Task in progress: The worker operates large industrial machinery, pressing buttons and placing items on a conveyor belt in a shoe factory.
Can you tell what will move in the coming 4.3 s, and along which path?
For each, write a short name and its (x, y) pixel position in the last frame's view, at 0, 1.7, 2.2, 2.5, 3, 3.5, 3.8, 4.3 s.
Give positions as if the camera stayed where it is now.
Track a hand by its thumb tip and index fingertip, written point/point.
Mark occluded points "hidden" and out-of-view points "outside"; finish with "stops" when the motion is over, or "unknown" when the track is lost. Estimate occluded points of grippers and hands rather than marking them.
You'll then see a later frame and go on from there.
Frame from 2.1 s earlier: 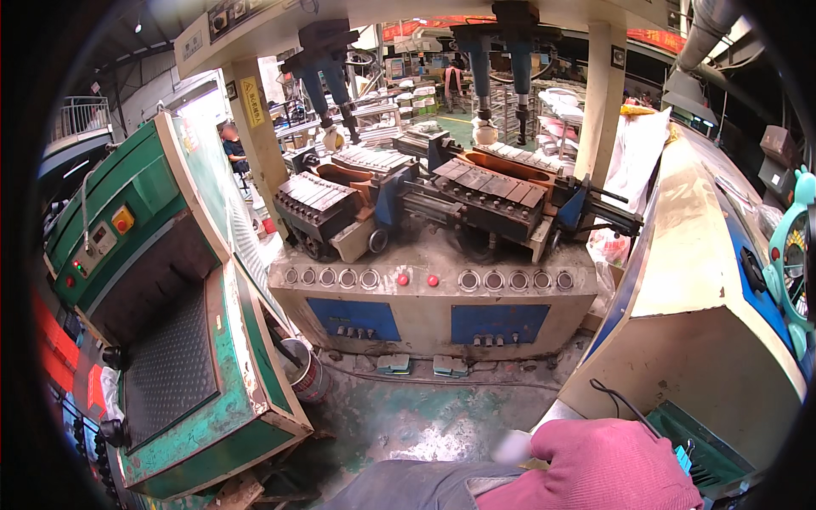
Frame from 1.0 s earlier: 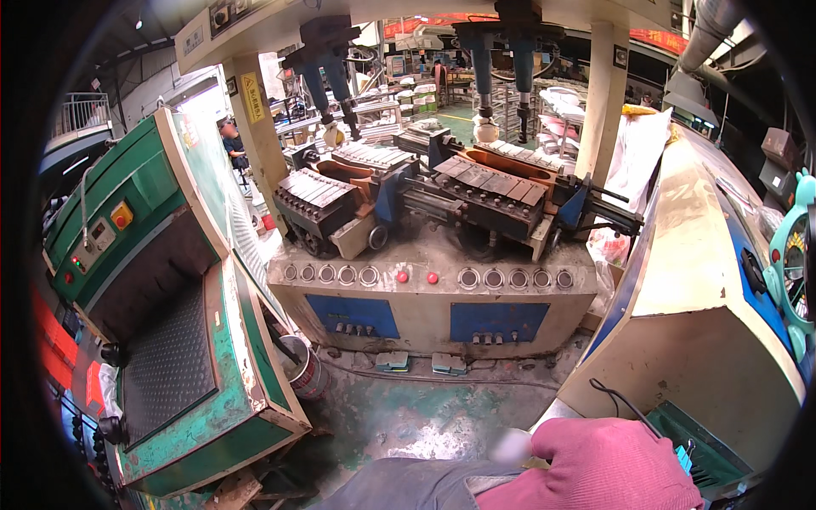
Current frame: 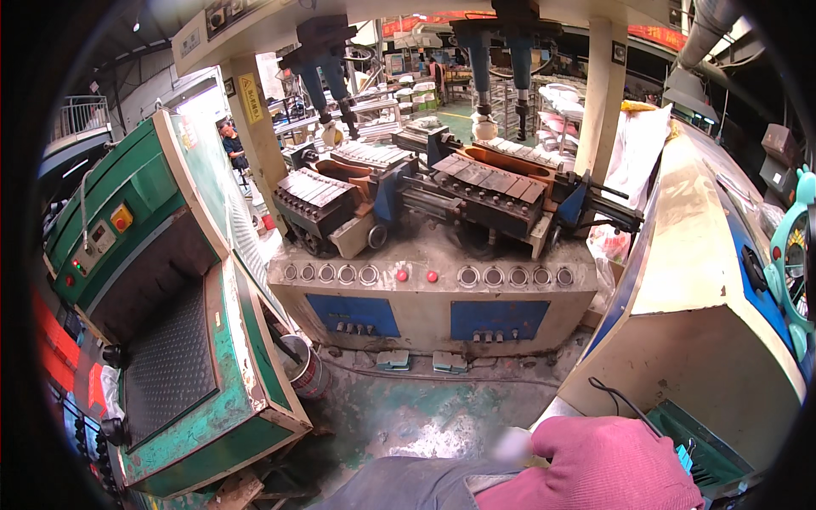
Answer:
left hand: outside (271, 393)/(249, 373) (258, 387)/(248, 368) (258, 383)/(242, 358) (266, 390)/(242, 364) (263, 382)/(244, 365) stops
right hand: (494, 454)/(504, 455) (490, 462)/(498, 464) (494, 446)/(506, 450) (499, 446)/(506, 449) (540, 442)/(556, 427) (598, 470)/(616, 472) (597, 471)/(616, 473) (581, 447)/(600, 456)

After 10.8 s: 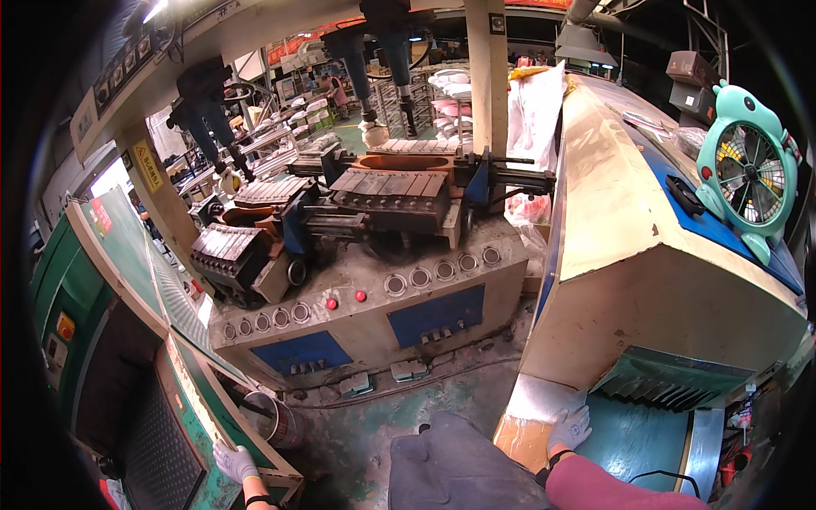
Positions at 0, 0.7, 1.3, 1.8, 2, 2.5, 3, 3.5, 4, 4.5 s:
right hand: (565, 411)/(587, 407) (565, 412)/(587, 408) (567, 415)/(586, 410) (628, 394)/(635, 395) (619, 398)/(625, 398) (594, 405)/(599, 402) (571, 394)/(590, 391) stops

